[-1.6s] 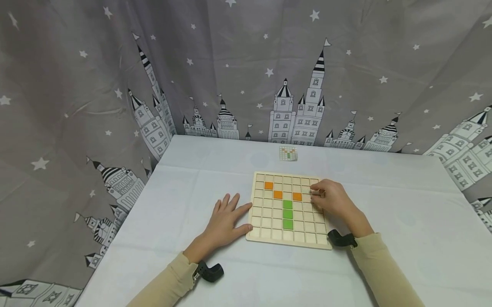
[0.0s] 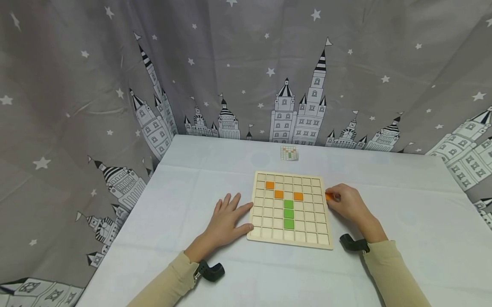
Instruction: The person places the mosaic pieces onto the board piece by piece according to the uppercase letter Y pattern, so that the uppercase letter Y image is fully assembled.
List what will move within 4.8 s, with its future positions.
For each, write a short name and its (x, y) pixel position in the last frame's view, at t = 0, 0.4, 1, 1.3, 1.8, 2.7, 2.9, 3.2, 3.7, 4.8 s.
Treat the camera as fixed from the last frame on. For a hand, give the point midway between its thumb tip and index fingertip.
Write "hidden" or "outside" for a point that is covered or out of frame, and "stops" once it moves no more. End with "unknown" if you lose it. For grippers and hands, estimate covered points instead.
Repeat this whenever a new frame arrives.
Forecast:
orange square mosaic tile: (330, 197) (329, 197) (330, 198) (330, 198) (329, 197) (317, 188) (314, 187) (310, 188) stops
right hand: (317, 196) (318, 197) (317, 198) (317, 198) (318, 196) (303, 190) (300, 189) (296, 189) stops

